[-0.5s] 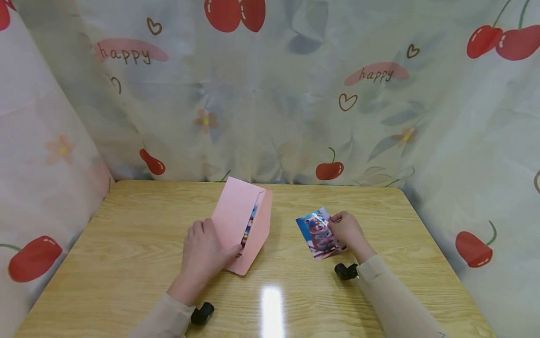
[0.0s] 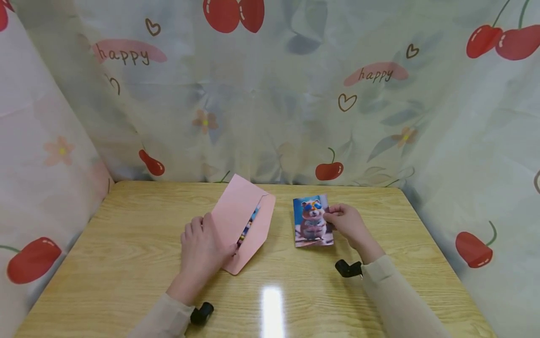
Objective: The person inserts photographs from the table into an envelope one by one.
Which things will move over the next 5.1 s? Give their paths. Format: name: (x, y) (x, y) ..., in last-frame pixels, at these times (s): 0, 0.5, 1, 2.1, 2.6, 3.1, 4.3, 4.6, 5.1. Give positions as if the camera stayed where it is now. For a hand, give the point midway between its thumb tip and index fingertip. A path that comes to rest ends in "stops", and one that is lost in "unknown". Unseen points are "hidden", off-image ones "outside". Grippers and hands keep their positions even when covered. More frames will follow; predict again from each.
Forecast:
photograph of hamster in sunglasses: (313, 221) (311, 202) (303, 197) (271, 214) (267, 221) (260, 224) (258, 227) (256, 228) (248, 226)
right hand: (324, 212) (326, 199) (318, 195) (284, 212) (281, 218) (273, 216) (263, 219) (262, 219) (267, 214)

